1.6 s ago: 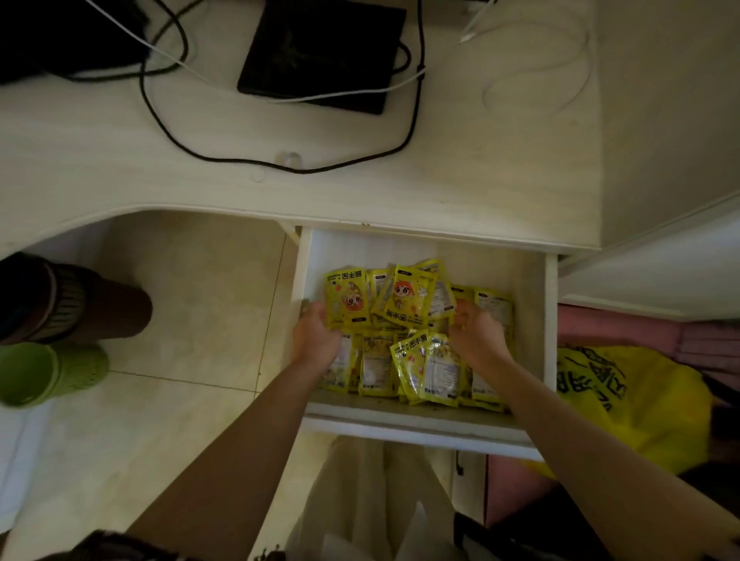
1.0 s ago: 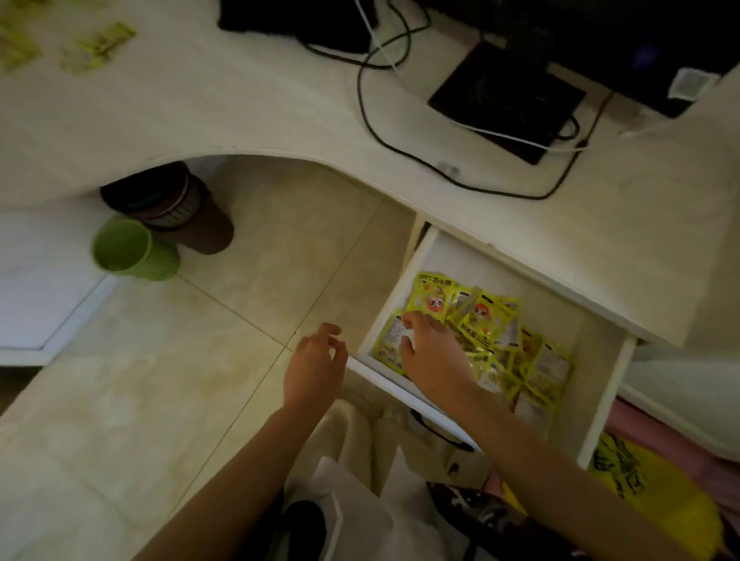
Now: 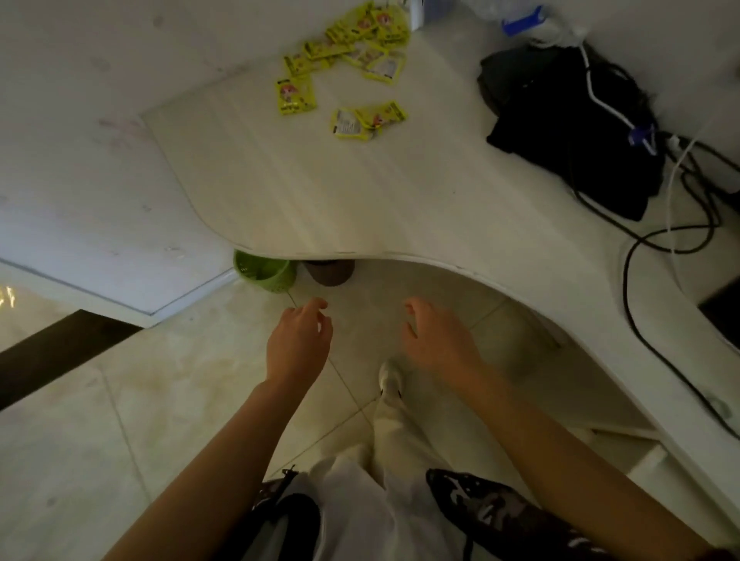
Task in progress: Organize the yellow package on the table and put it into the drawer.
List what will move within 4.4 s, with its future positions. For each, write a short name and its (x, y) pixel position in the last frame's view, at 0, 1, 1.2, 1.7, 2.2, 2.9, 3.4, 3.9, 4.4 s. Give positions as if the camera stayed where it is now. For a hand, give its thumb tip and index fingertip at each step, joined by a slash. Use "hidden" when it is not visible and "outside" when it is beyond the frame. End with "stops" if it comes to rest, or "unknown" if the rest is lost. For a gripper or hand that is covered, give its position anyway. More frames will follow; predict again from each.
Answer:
bunch of yellow packets, label side up: (350, 124) (350, 124) (350, 124) (355, 127) (353, 130) (289, 77) (297, 98) (299, 92) (301, 55)
bunch of yellow packets: (380, 115) (380, 115) (380, 115) (374, 123) (384, 125) (368, 60) (369, 64) (372, 67) (390, 71)
left hand: (327, 314)/(324, 301) (327, 120)/(330, 122) (331, 106)/(334, 108) (353, 123)/(350, 110) (351, 134)/(344, 123) (299, 70)/(286, 72) (303, 96)/(279, 96) (304, 96)/(289, 88) (308, 61)/(289, 45)
right hand: (404, 318)/(405, 297) (385, 116)/(386, 112) (386, 108)/(381, 99) (395, 117)/(380, 93) (401, 123)/(396, 110) (372, 60)/(374, 46) (356, 54)/(371, 48) (369, 53)/(373, 47) (387, 58)/(395, 66)

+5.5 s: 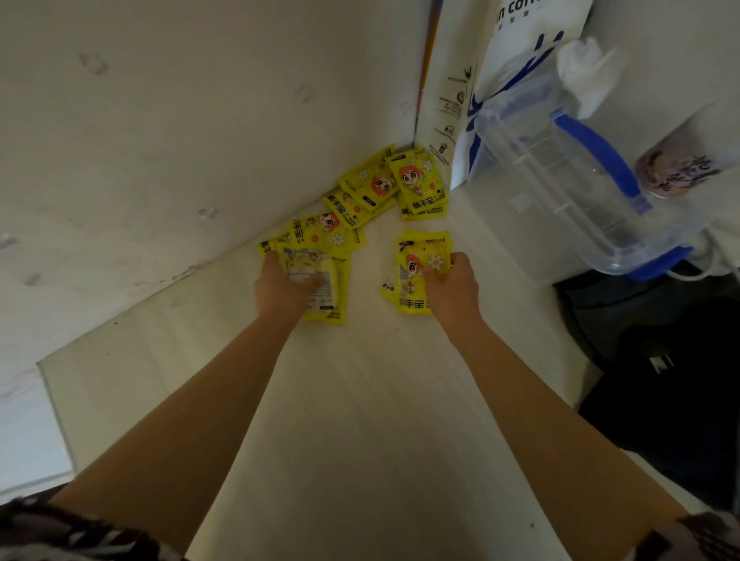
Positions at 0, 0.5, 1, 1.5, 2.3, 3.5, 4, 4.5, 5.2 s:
bunch of yellow packets, label side up: (311, 281) (334, 381) (322, 484) outside outside outside outside outside outside
bunch of yellow packets: (421, 272) (418, 361) (420, 489) outside outside outside outside outside outside
left hand: (326, 274)/(295, 264) (347, 377)/(320, 364) (340, 490)/(318, 473) outside outside outside outside outside outside
right hand: (428, 264)/(438, 261) (430, 366)/(434, 357) (436, 517)/(442, 502) outside outside outside outside outside outside

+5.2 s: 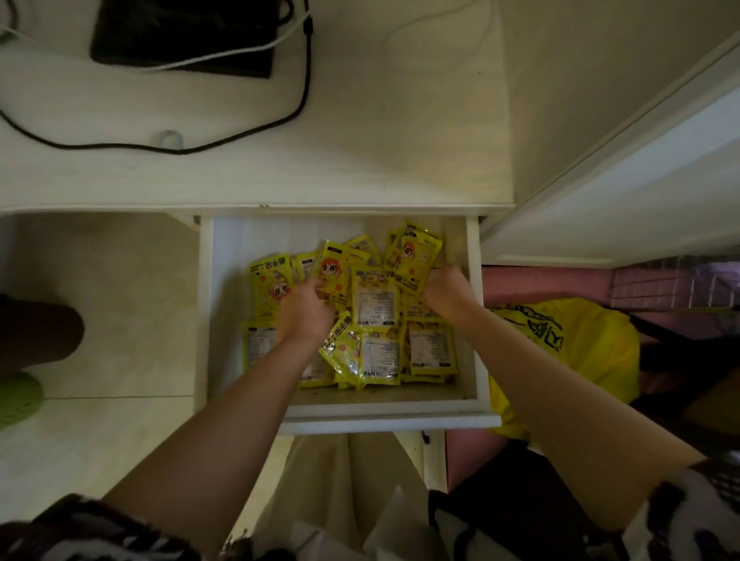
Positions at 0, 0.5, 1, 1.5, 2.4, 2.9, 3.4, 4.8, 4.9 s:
left hand: (328, 302)/(323, 278) (209, 382)/(211, 359) outside outside outside outside outside outside outside
right hand: (428, 284)/(436, 275) (340, 337)/(346, 307) (99, 452)/(107, 421) outside outside outside outside outside outside

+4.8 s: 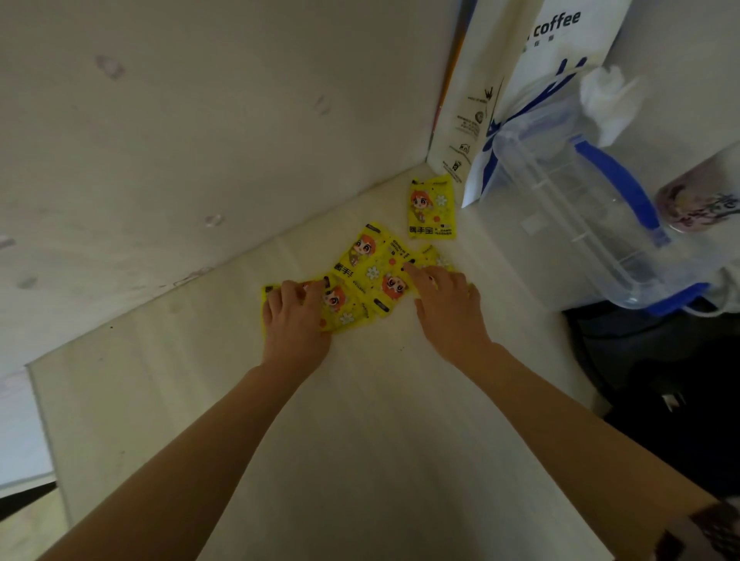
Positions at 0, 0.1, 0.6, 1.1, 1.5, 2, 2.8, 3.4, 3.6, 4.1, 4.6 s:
bunch of yellow cartoon packets: (321, 304) (320, 306) (328, 318) (308, 313) (312, 311) (311, 312) (326, 300) (369, 261) (370, 264) (371, 265) (343, 312)
bunch of yellow cartoon packets: (429, 268) (429, 276) (434, 288) (423, 294) (394, 293) (395, 293) (422, 288) (433, 220) (434, 221) (428, 220) (443, 254)
left hand: (324, 332)/(316, 286) (331, 338)/(315, 287) (353, 327)/(328, 295) (300, 323)/(297, 308) (304, 313)/(313, 286) (301, 313)/(308, 295) (324, 305)/(315, 295) (367, 258)/(353, 247) (367, 262)/(352, 244) (367, 267)/(354, 255) (339, 305)/(327, 301)
right hand: (422, 302)/(412, 269) (428, 290)/(434, 254) (444, 285)/(451, 269) (429, 292)/(426, 278) (396, 298)/(377, 271) (405, 294)/(387, 271) (419, 279)/(415, 268) (439, 212)/(462, 205) (445, 218)/(464, 214) (441, 215)/(449, 211) (443, 245)/(453, 245)

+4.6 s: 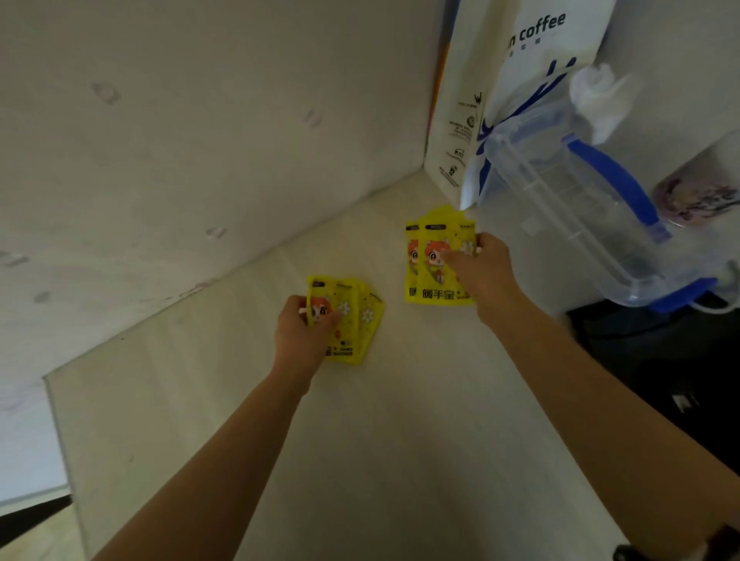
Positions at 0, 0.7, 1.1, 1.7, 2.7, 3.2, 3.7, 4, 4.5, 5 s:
bunch of yellow cartoon packets: (342, 318) (284, 545) outside outside hidden hidden outside outside outside outside
bunch of yellow cartoon packets: (441, 258) outside outside outside hidden hidden hidden outside outside outside
left hand: (337, 311)/(325, 307) (288, 540)/(292, 523) outside outside unknown
right hand: (439, 249)/(449, 248) outside/(398, 555) outside outside unknown

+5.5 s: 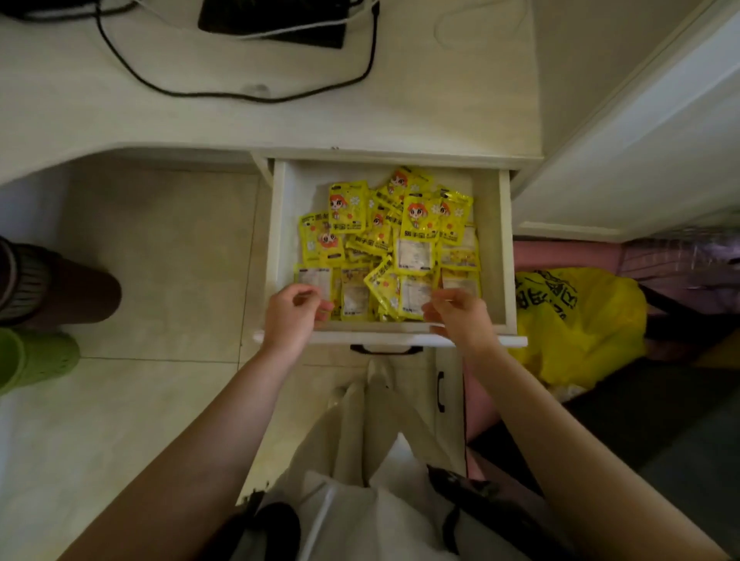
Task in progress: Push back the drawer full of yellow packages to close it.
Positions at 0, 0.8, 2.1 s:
white wooden drawer: (391, 252) (393, 251) (389, 187)
left hand: (318, 292)/(323, 292) (305, 333)/(307, 331) (326, 178)/(313, 177)
right hand: (439, 301)/(430, 298) (447, 338)/(452, 328) (447, 182)/(443, 180)

